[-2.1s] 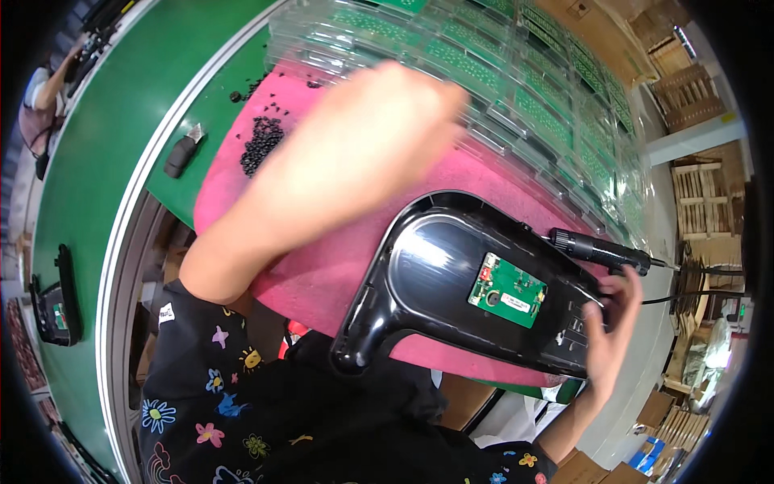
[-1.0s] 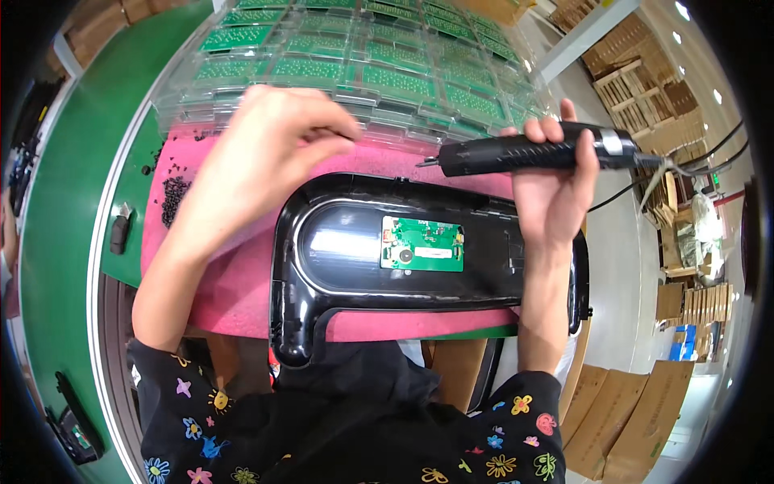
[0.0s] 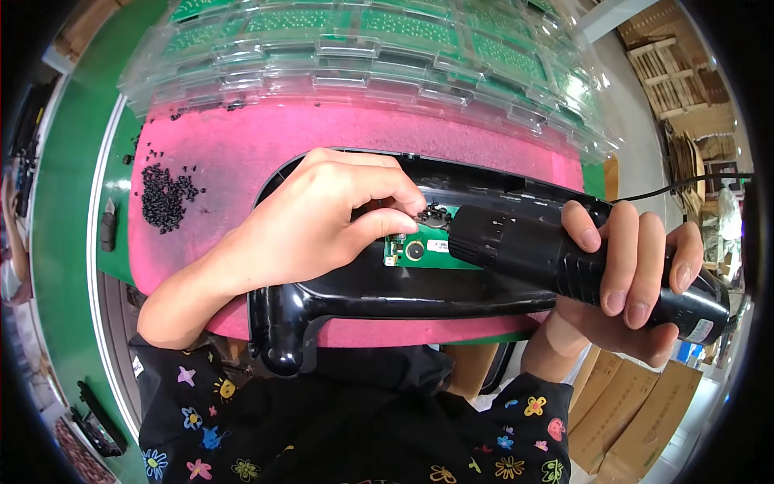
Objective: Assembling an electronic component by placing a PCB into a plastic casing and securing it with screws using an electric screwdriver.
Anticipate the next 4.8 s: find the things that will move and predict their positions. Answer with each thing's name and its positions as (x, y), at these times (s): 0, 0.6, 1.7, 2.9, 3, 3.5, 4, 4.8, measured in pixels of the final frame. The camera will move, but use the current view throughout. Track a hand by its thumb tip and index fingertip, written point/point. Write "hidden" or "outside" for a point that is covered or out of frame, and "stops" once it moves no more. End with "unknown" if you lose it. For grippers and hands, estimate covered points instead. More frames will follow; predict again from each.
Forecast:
black electric screwdriver: (574, 266) (612, 263) (604, 217) (572, 262) (568, 257) (551, 250) (541, 234) (557, 257)
left hand: (409, 228)/(410, 210) (394, 216)/(397, 204) (386, 248)/(388, 236) (404, 248)/(410, 229) (405, 247)/(410, 228) (391, 166)/(391, 158) (389, 186)/(377, 178) (401, 229)/(400, 214)
right hand: (655, 365)/(682, 285) (694, 331)/(689, 254) (649, 222)/(603, 151) (675, 316)/(672, 247) (673, 316)/(669, 241) (632, 317)/(637, 231) (571, 261)/(562, 180) (685, 325)/(673, 249)

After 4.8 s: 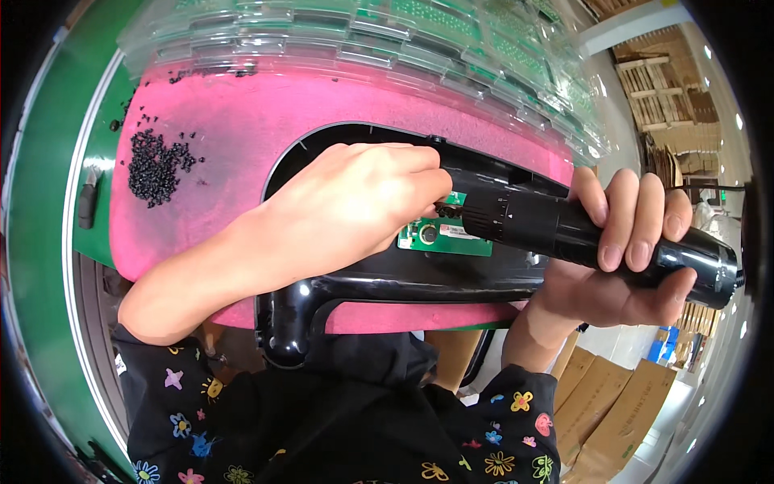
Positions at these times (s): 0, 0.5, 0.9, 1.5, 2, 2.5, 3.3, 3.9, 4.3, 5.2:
black plastic casing: (429, 252) (429, 252) (429, 252) (429, 252) (429, 252) (429, 252) (429, 252) (439, 238) (448, 260) hidden
green circuit board: (444, 226) (444, 226) (444, 226) (444, 226) (444, 226) (444, 226) (444, 226) (451, 227) (449, 257) hidden
black electric screwdriver: (587, 236) (580, 251) (563, 257) (568, 262) (587, 260) (590, 272) (617, 248) (618, 233) (566, 126) (553, 147)
left hand: (418, 211)/(418, 196) (422, 203)/(431, 190) (424, 189)/(415, 179) (420, 203)/(410, 184) (425, 236)/(422, 211) (411, 242)/(418, 216) (382, 152)/(407, 125) (373, 154)/(378, 125) (382, 197)/(367, 175) unknown
right hand: (687, 291)/(673, 234) (639, 309)/(650, 228) (604, 330)/(626, 235) (533, 356)/(582, 236) (686, 320)/(690, 264) (685, 341)/(697, 260) (683, 310)/(677, 212) (700, 240)/(678, 201) (616, 139)/(622, 141) (449, 313)/(465, 320)

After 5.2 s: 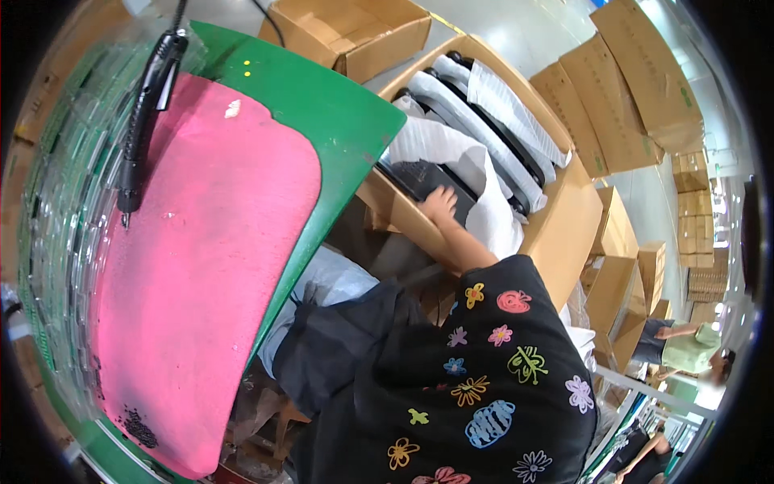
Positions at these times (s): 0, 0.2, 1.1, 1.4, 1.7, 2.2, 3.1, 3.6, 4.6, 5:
black plastic casing: (423, 184) (423, 184) (449, 193) (475, 187) (549, 68) (190, 331) (177, 311) (186, 303) (211, 288) (211, 288)
green circuit board: hidden hidden hidden hidden hidden hidden hidden hidden (97, 306) (140, 326)
right hand: (422, 202)/(441, 187) (446, 193)/(467, 170) (479, 195)/(480, 185) (510, 179)/(509, 165) (612, 110)/(617, 101) (193, 158)/(175, 161) (60, 180)/(53, 160) (59, 189)/(53, 167) (91, 293)/(66, 310) (128, 268)/(114, 269)

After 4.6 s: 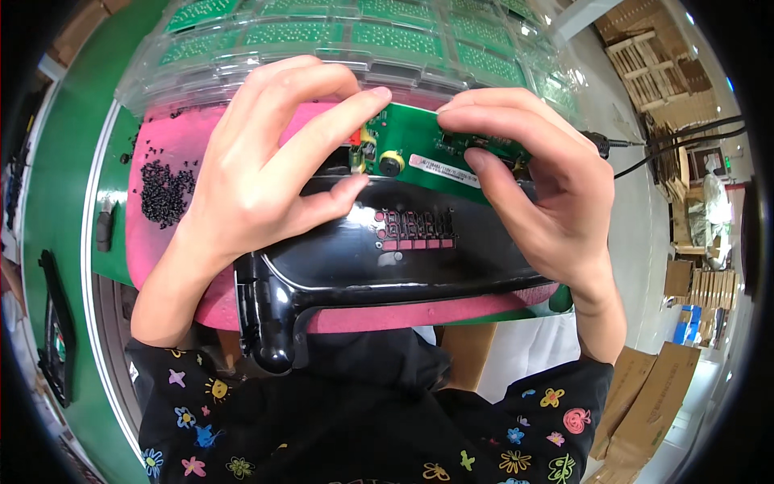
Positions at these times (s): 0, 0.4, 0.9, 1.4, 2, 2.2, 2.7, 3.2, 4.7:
black electric screwdriver: (590, 143) (590, 143) (590, 143) (590, 143) (590, 143) (590, 143) (590, 143) (540, 139) (533, 191)
green circuit board: (438, 151) (428, 215) (415, 266) (409, 225) stops
left hand: (339, 166)/(373, 95) (363, 245)/(383, 159) (350, 295)/(387, 219) (344, 253)/(374, 189) (344, 256)/(369, 191) (346, 254)/(370, 191) (357, 254)/(369, 191) (220, 98)/(203, 101) (371, 213)/(366, 187)
right hand: (478, 159)/(456, 115) (507, 205)/(502, 187) (468, 314)/(483, 237) (461, 255)/(468, 201) (462, 255)/(468, 201) (462, 255)/(468, 201) (465, 254)/(476, 184) (595, 146)/(599, 130) (637, 207)/(618, 160)

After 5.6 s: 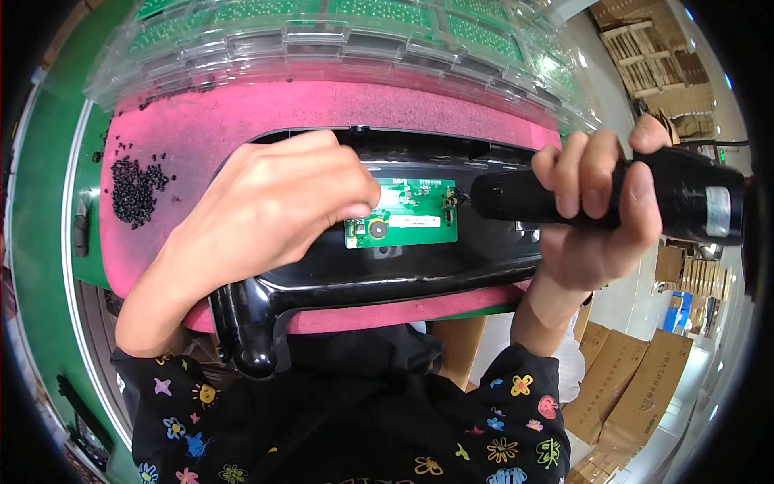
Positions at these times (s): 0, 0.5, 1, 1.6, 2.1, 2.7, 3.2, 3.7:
black electric screwdriver: (599, 194) (588, 181) (587, 165) (567, 235) (539, 249) (542, 258) (533, 266) (532, 278)
left hand: (350, 206)/(352, 196) (338, 232)/(335, 225) (335, 224)/(335, 217) (360, 241)/(337, 220) (358, 248)/(345, 223) (357, 245)/(351, 223) (344, 241)/(349, 225) (340, 245)/(349, 236)
right hand: (650, 184)/(643, 129) (595, 155)/(591, 120) (561, 138)/(544, 93) (672, 306)/(679, 211) (639, 355)/(663, 245) (649, 355)/(667, 254) (623, 378)/(663, 271) (610, 391)/(654, 297)

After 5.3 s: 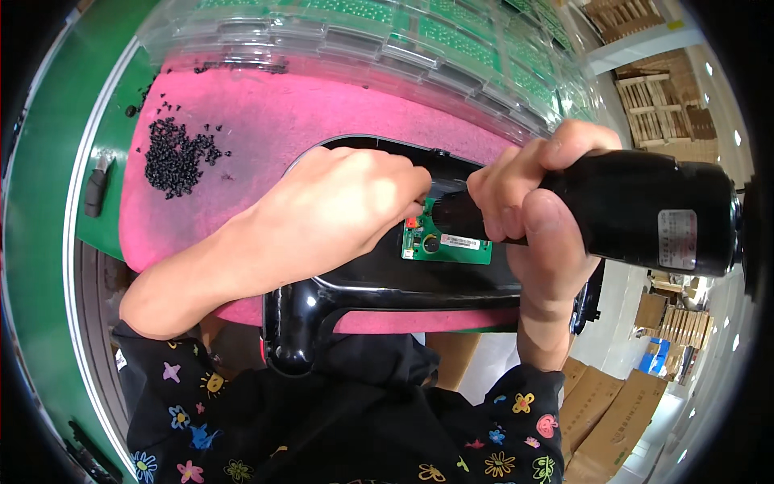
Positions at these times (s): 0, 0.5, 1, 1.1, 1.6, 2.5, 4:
black electric screwdriver: (593, 212) (590, 184) (602, 190) (601, 213) (581, 268) (571, 281) (568, 298)
left hand: (404, 212)/(402, 193) (402, 212)/(402, 195) (408, 208)/(394, 196) (404, 213)/(394, 199) (408, 238)/(414, 220) (402, 229)/(407, 210) (422, 172)/(394, 175)
right hand: (519, 201)/(545, 140) (514, 174)/(525, 123) (525, 217)/(522, 138) (547, 224)/(537, 151) (658, 322)/(660, 258) (619, 340)/(625, 266) (514, 369)/(532, 266)

